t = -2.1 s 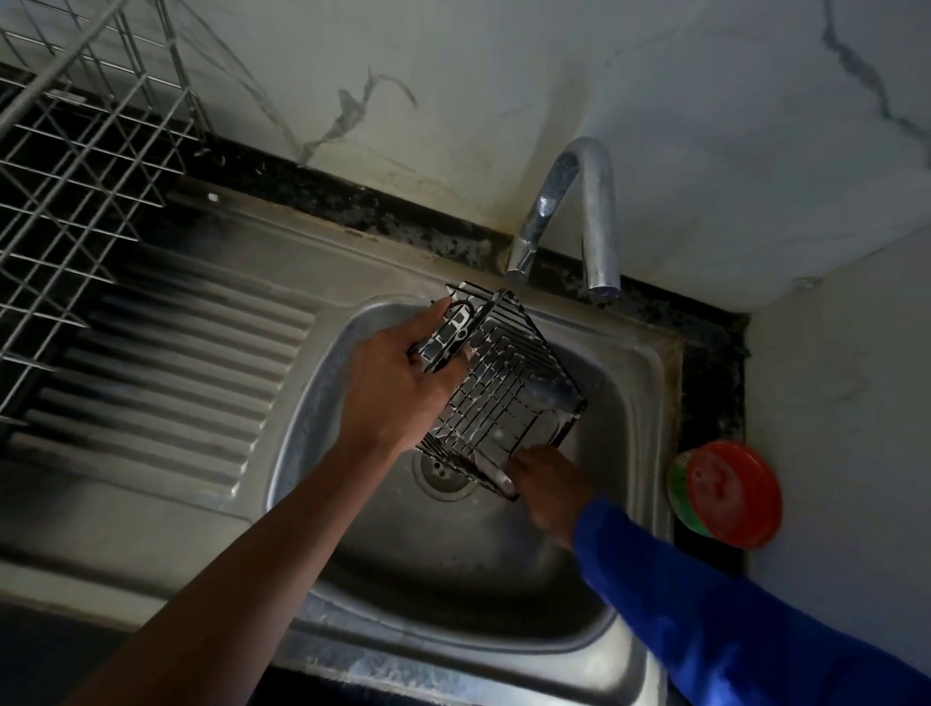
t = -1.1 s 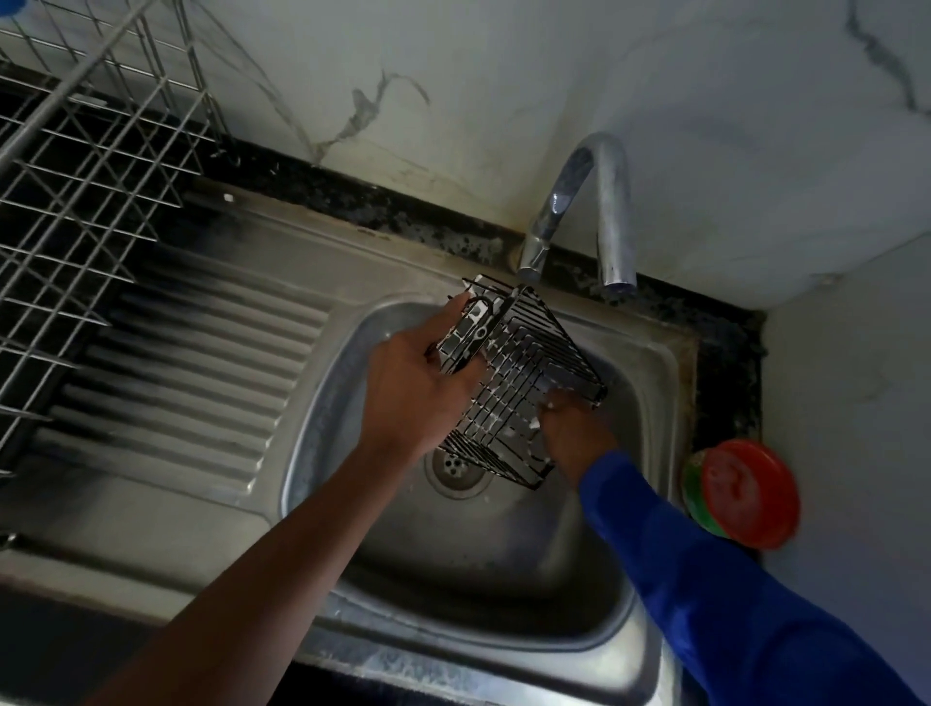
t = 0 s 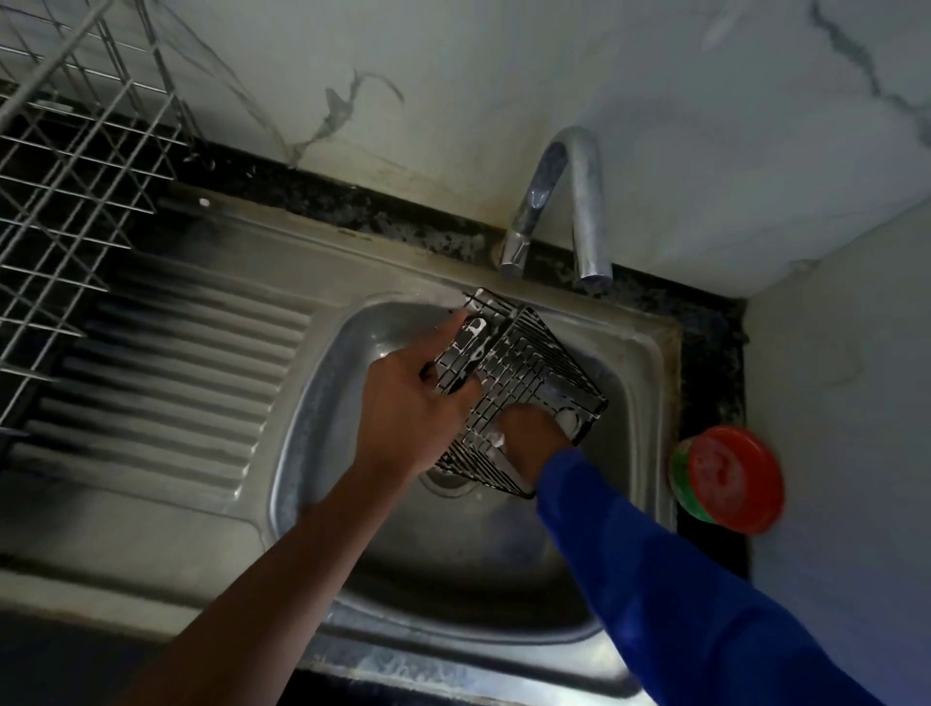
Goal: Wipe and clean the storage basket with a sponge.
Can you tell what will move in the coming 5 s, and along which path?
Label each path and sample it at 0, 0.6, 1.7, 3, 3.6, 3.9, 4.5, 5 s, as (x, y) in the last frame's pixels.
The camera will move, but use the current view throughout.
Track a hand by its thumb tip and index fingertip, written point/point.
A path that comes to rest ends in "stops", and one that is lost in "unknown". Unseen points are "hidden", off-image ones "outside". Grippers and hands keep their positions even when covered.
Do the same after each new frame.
black wire storage basket: (515, 390) (492, 390) (510, 395) (482, 396) (488, 393) (506, 407) (509, 402) (506, 397)
small white sponge: (498, 438) (507, 472) (516, 461) (552, 398) (503, 462) (503, 470) (536, 460) (529, 466)
left hand: (475, 369)/(461, 302) (458, 361)/(442, 300) (470, 372)/(455, 305) (432, 382)/(418, 317) (422, 387)/(415, 323) (440, 399)/(435, 331) (421, 395)/(415, 333) (426, 395)/(421, 323)
right hand: (509, 442)/(504, 438) (528, 472)/(511, 461) (528, 459)/(520, 456) (558, 470)/(550, 453) (526, 475)/(503, 450) (526, 473)/(505, 462) (558, 461)/(534, 451) (545, 472)/(528, 453)

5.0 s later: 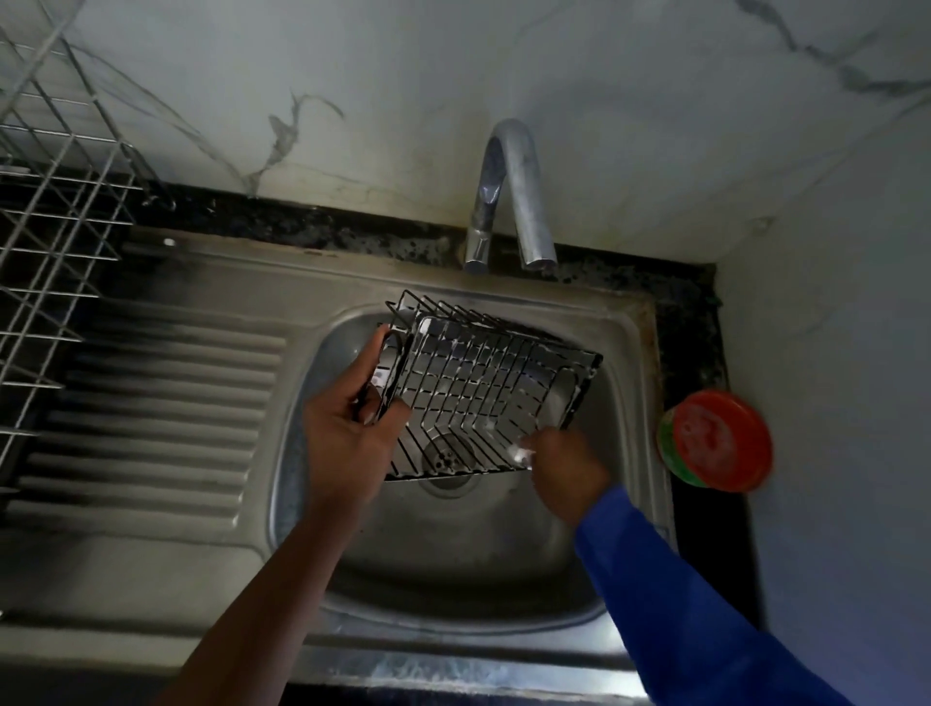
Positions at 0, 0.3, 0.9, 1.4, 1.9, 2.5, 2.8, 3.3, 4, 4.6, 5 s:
black wire storage basket: (480, 390) (495, 394) (482, 392) (474, 390) (484, 390) (489, 393) (490, 387) (478, 380) (507, 392) (497, 382) (501, 385)
small white sponge: (521, 456) (500, 446) (495, 454) (510, 451) (490, 459) (477, 449) (469, 449) (488, 436) (450, 421) (471, 418) (450, 438)
left hand: (402, 399)/(386, 330) (416, 407)/(402, 337) (402, 404)/(385, 338) (405, 403)/(387, 336) (414, 401)/(392, 330) (414, 406)/(402, 337) (411, 405)/(397, 338) (404, 397)/(383, 325) (439, 405)/(411, 330) (417, 399)/(396, 326) (419, 398)/(396, 327)
right hand: (536, 460)/(519, 444) (517, 450)/(506, 433) (520, 466)/(500, 448) (534, 453)/(516, 437) (515, 459)/(489, 446) (489, 452)/(471, 432) (488, 451)/(472, 433) (510, 437)/(494, 421) (466, 434)/(452, 417) (500, 401)/(484, 406) (451, 438)/(447, 434)

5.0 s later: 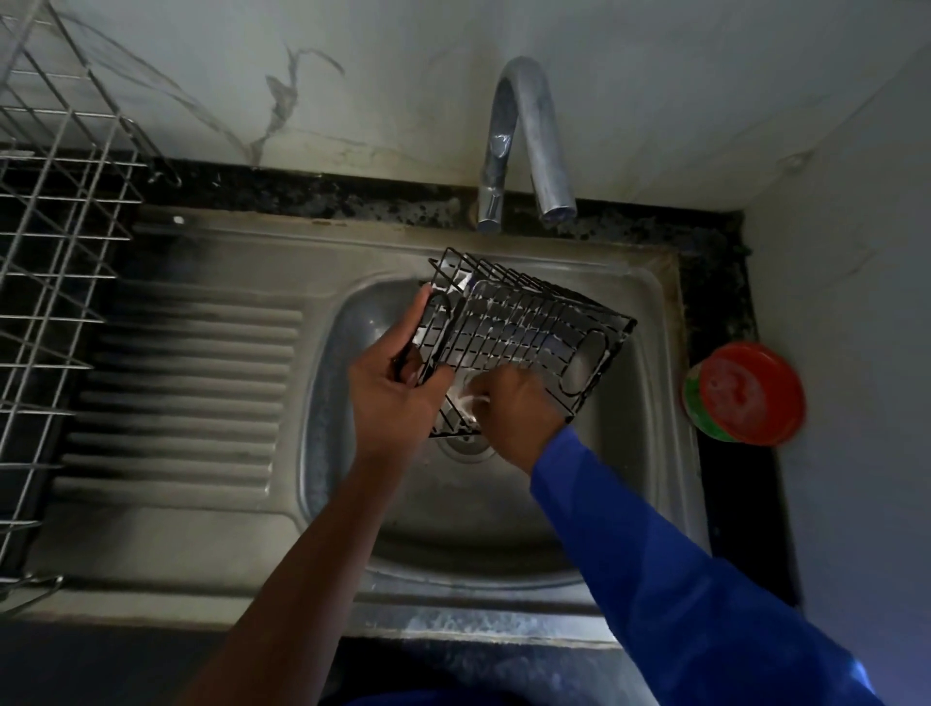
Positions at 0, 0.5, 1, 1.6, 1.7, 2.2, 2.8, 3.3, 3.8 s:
black wire storage basket: (521, 346) (504, 345) (512, 344) (537, 347) (514, 345) (523, 349) (512, 345) (502, 342) (515, 347)
small white sponge: (471, 403) (469, 416) (459, 415) (451, 409) (449, 408) (432, 401) (455, 427) (414, 439) (418, 421)
left hand: (438, 363)/(411, 292) (426, 363)/(403, 295) (440, 349)/(405, 299) (446, 352)/(413, 300) (438, 350)/(402, 302) (437, 351)/(393, 305) (433, 347)/(396, 299) (417, 340)/(380, 306) (422, 342)/(397, 320)
right hand: (472, 403)/(467, 399) (476, 423)/(467, 416) (472, 412)/(454, 393) (457, 395)/(448, 377) (460, 420)/(444, 403) (448, 397)/(439, 391) (454, 406)/(441, 395) (434, 432)/(406, 440) (440, 420)/(426, 399)

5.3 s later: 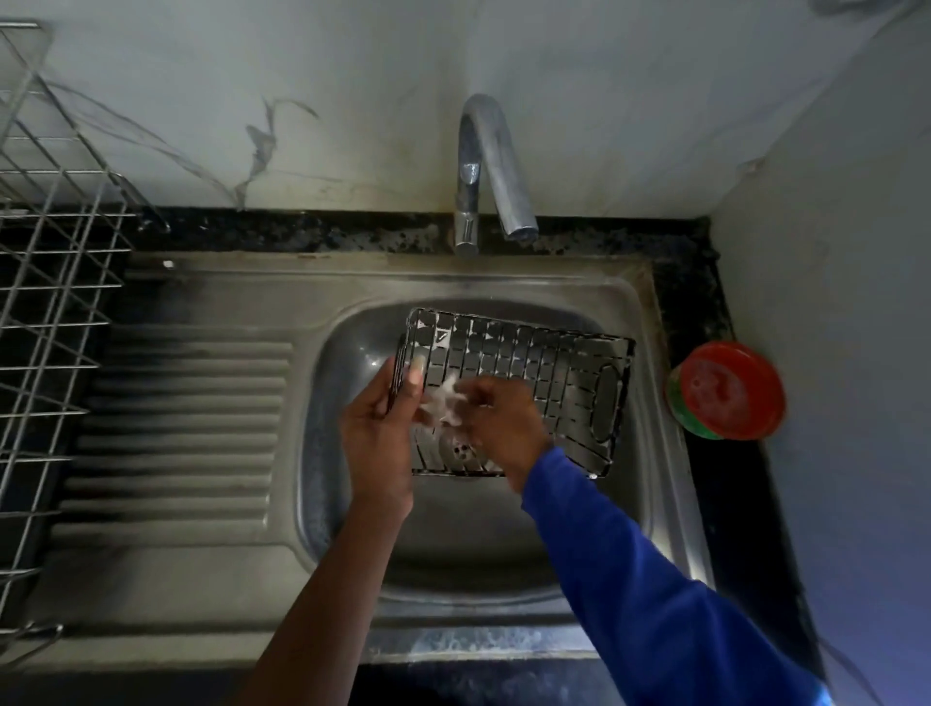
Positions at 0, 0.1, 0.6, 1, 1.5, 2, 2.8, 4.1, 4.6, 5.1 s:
black wire storage basket: (512, 393) (496, 398) (469, 461) (460, 429) (479, 425) (441, 409) (463, 404) (476, 392) stops
small white sponge: (445, 400) (455, 388) (469, 402) (472, 389) (545, 381) (508, 409) (436, 512) (419, 477) (454, 449) (458, 459)
left hand: (424, 370)/(428, 368) (421, 378)/(420, 372) (431, 363)/(419, 374) (407, 327)/(368, 304) (445, 464)/(423, 418) (396, 447)/(388, 366) (406, 439)/(421, 357) (412, 421)/(431, 340) (413, 424)/(429, 339) (420, 421)/(434, 335)
right hand: (459, 403)/(447, 391) (473, 392)/(461, 378) (480, 402)/(469, 396) (489, 390)/(477, 390) (547, 393)/(527, 375) (522, 417)/(514, 407) (453, 496)/(424, 500) (427, 482)/(417, 469) (469, 445)/(458, 446) (473, 465)/(465, 456)

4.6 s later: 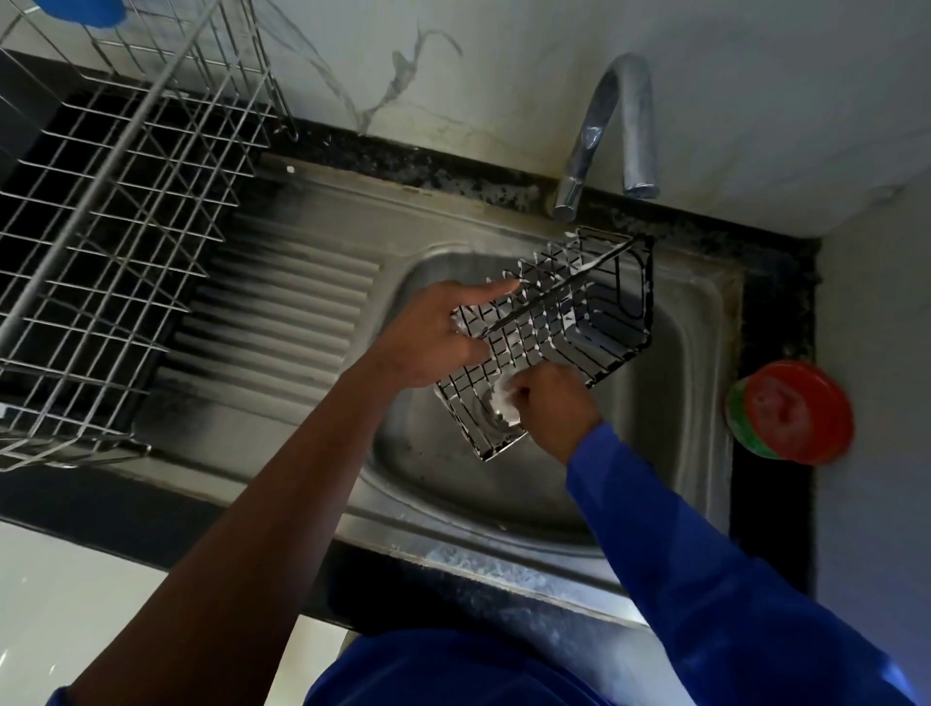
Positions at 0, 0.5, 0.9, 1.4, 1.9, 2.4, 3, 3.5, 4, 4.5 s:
black wire storage basket: (545, 338) (549, 338) (546, 353) (534, 347) (544, 350) (532, 351) (540, 356) (562, 350) (556, 347) (565, 354)
small white sponge: (505, 397) (505, 407) (501, 423) (521, 373) (491, 397) (514, 396) (517, 411) (493, 396) (509, 398) (524, 378)
left hand: (482, 355)/(516, 282) (488, 354)/(522, 280) (496, 365)/(523, 296) (484, 361)/(514, 291) (493, 362)/(518, 293) (481, 366)/(512, 296) (478, 368)/(510, 299) (503, 364)/(532, 297) (496, 362)/(533, 290) (501, 366)/(540, 294)
right hand: (520, 397)/(508, 396) (519, 416)/(512, 407) (518, 408)/(509, 399) (531, 368)/(527, 364) (510, 400)/(493, 390) (528, 390)/(516, 380) (528, 414)/(519, 403) (510, 408)/(495, 402) (524, 404)/(501, 392) (546, 385)/(530, 374)

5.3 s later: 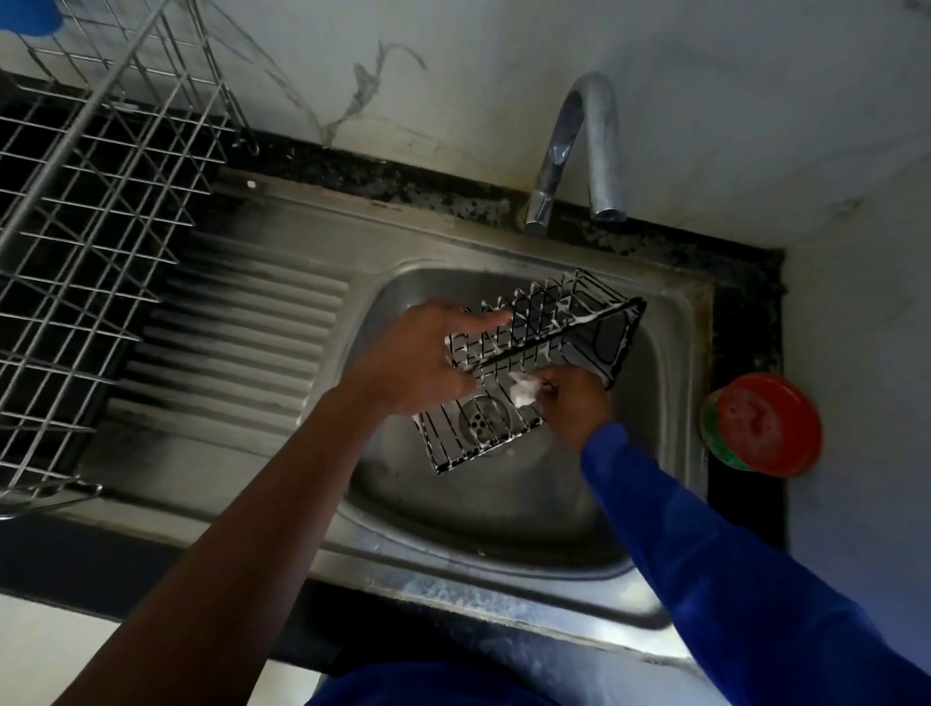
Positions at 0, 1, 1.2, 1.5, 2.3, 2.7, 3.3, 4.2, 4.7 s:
black wire storage basket: (527, 367) (517, 377) (524, 364) (518, 367) (513, 381) (539, 372) (517, 375) (529, 363) (531, 358)
small white sponge: (525, 389) (532, 408) (539, 389) (536, 401) (549, 410) (551, 381) (560, 396) (560, 362) (568, 362)
left hand: (469, 385)/(504, 308) (458, 385)/(498, 313) (468, 380)/(507, 307) (459, 381)/(498, 306) (456, 393)/(498, 316) (470, 385)/(517, 309) (454, 384)/(504, 320) (476, 385)/(531, 324) (479, 381)/(531, 320)
right hand: (541, 386)/(527, 376) (552, 395)/(541, 395) (556, 395)/(541, 393) (555, 406)/(540, 404) (568, 404)/(547, 399) (561, 385)/(550, 384) (586, 404)/(562, 393) (570, 370)/(571, 355) (572, 357)/(575, 368)

